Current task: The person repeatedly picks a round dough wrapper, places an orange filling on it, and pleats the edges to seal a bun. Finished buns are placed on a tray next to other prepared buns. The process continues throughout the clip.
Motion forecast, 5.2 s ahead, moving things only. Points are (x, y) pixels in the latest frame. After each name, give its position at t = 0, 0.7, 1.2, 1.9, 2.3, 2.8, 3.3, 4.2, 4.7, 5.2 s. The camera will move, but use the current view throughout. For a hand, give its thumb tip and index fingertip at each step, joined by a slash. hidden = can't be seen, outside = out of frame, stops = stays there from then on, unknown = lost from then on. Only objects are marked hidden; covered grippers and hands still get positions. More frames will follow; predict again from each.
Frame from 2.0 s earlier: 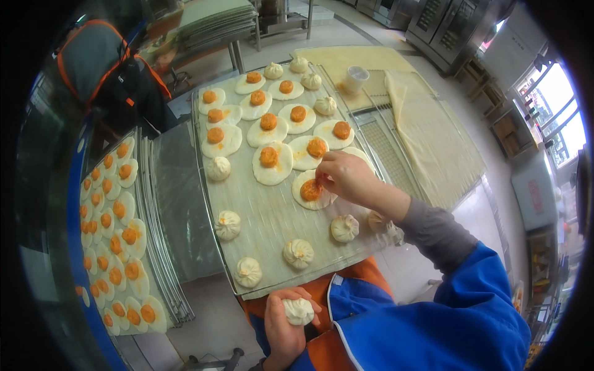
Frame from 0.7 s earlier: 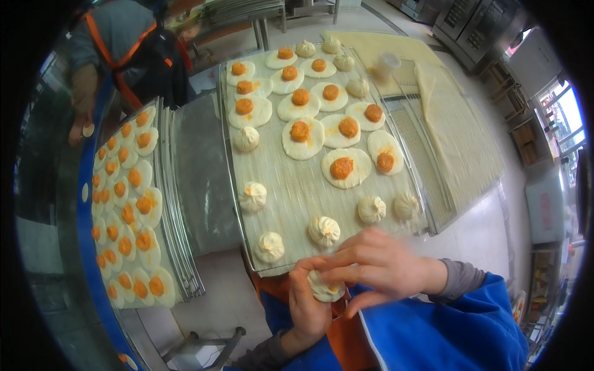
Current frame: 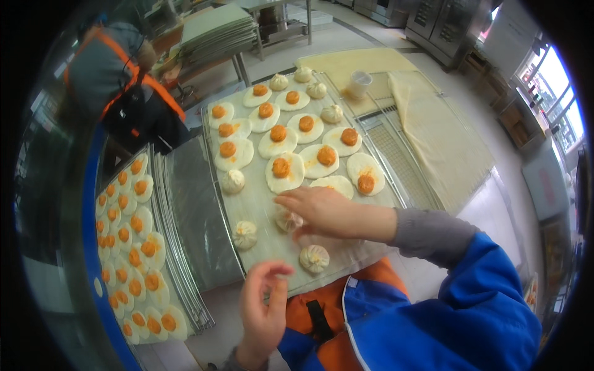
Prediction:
dough wrapper bun with orange filling: (331, 188) (323, 196) (339, 260) (328, 325) (329, 320) (323, 323) (325, 323) (322, 327) (317, 315) (311, 316)
left hand: (286, 284)/(278, 261) (321, 208)/(306, 185) (324, 256)/(326, 230) (313, 327)/(320, 309) (329, 323)/(322, 309) (325, 320)/(321, 307) (322, 319)/(322, 304) (318, 323)/(316, 302) (318, 310)/(315, 294) (312, 316)/(306, 294)
right hand: (302, 225)/(287, 200) (334, 196)/(334, 186) (357, 243)/(348, 240) (339, 311)/(337, 304) (338, 310)/(335, 301) (333, 319)/(325, 310) (336, 319)/(325, 309) (334, 320)/(323, 314) (325, 313)/(315, 305) (327, 313)/(319, 306)

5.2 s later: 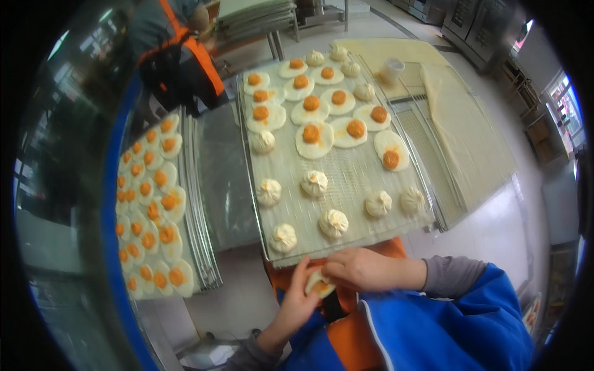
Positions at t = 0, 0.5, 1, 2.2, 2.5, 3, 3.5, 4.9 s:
dough wrapper bun with orange filling: (320, 284) (322, 293) (319, 293) (316, 294) (313, 291) (317, 296) (313, 274) (320, 246)
left hand: (320, 287)/(318, 264) (315, 293)/(319, 268) (301, 270)/(324, 269) (295, 279)/(308, 271) (296, 291)/(303, 271) (297, 267)/(334, 284) (285, 280)/(312, 256) (284, 234)/(325, 239)
right hand: (337, 285)/(330, 275) (336, 291)/(326, 282) (335, 290)/(328, 283) (328, 294)/(324, 288) (324, 288)/(320, 281) (337, 300)/(327, 291) (329, 279)/(323, 267) (321, 136)/(320, 134)

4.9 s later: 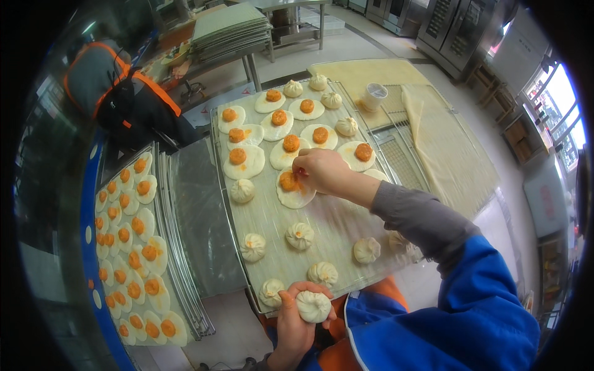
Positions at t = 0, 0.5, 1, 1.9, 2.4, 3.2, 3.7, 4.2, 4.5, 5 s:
dough wrapper bun with orange filling: (313, 306) (311, 301) (321, 315) (334, 213) (341, 211) stops
dough wrapper bun with orange filling: (377, 177) (377, 177) (377, 177) (377, 177) (370, 192) (386, 195) (386, 199) (397, 212) (411, 204) (403, 199)
left hand: (274, 292)/(316, 290) (268, 287)/(313, 281) (279, 310)/(321, 290) (276, 299)/(287, 273) (360, 241)/(354, 219) (378, 206)/(377, 193) (380, 212)/(376, 194) (386, 217)/(385, 204) (421, 195)/(422, 182) (381, 206)/(397, 201)
right hand: (302, 176)/(301, 174) (324, 257)/(318, 252) (345, 319)/(332, 308) (337, 225)/(326, 202) (374, 179)/(373, 170) (394, 183)/(382, 181) (396, 189)/(385, 183) (404, 200)/(391, 195) (410, 193)/(392, 187) (410, 194)/(397, 189)

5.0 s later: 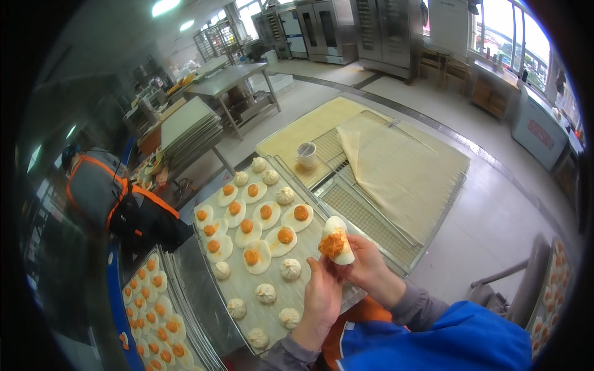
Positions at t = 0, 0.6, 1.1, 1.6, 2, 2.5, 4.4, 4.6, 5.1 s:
dough wrapper bun with orange filling: (336, 242) (316, 279) (309, 326) (327, 351) (333, 354) (337, 359) (326, 358) (324, 357) (320, 360)
left hand: (310, 256)/(334, 245) (304, 290)/(303, 270) (284, 327)/(304, 307) (329, 351)/(323, 341) (337, 355)/(333, 346) (339, 357)/(341, 350) (327, 357)/(326, 341) (323, 355)/(323, 340) (318, 361)/(318, 343)
right hand: (344, 235)/(328, 236) (336, 273)/(327, 266) (327, 321)/(323, 311) (337, 344)/(333, 337) (339, 350)/(334, 344) (340, 355)/(332, 349) (330, 356)/(321, 349) (327, 354)/(320, 347) (330, 359)/(319, 355)

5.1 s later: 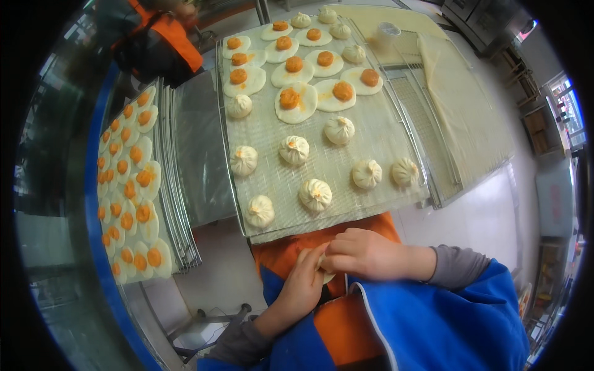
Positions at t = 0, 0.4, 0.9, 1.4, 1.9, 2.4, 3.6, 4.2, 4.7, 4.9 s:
dough wrapper bun with orange filling: (324, 268) (321, 269) (316, 266) (317, 270) (308, 270) (311, 273) (295, 216) (309, 227) stops
left hand: (319, 267)/(325, 243) (300, 243)/(323, 244) (299, 245)/(320, 245) (293, 251)/(325, 252) (294, 268)/(310, 249) (289, 253)/(320, 258) (248, 199)/(298, 201) (263, 208)/(307, 212) (269, 209)/(313, 214) (268, 209)/(313, 214)
right hand: (340, 270)/(331, 261) (334, 268)/(324, 259) (332, 264)/(326, 258) (332, 269)/(325, 264) (324, 268)/(322, 260) (328, 273)/(320, 267) (340, 128)/(331, 106) (353, 101)/(351, 96) (347, 103)/(345, 99) (347, 98)/(345, 96)

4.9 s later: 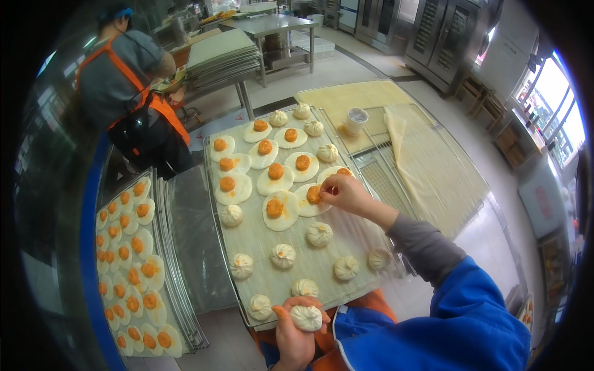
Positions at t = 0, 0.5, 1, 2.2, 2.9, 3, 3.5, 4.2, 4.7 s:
dough wrapper bun with orange filling: (306, 317) (308, 317) (320, 306) (372, 229) (363, 222) stops
dough wrapper with orange filling: (279, 210) (279, 210) (279, 210) (279, 210) (276, 212) (277, 212) (293, 230) (306, 347) (314, 352)
left hand: (268, 306)/(305, 306) (271, 306)/(308, 306) (278, 293)/(320, 291) (285, 294)/(294, 261) (276, 208)/(263, 204) (279, 212)/(266, 205) (270, 222)/(273, 211) (308, 349)/(303, 329) (318, 350)/(308, 336)
right hand: (325, 196)/(323, 194) (323, 199)/(320, 194) (338, 268)/(334, 266) (368, 246)/(361, 216) (323, 213)/(313, 187) (306, 205)/(295, 184) (304, 209)/(298, 210) (326, 342)/(324, 334) (325, 343)/(322, 335)

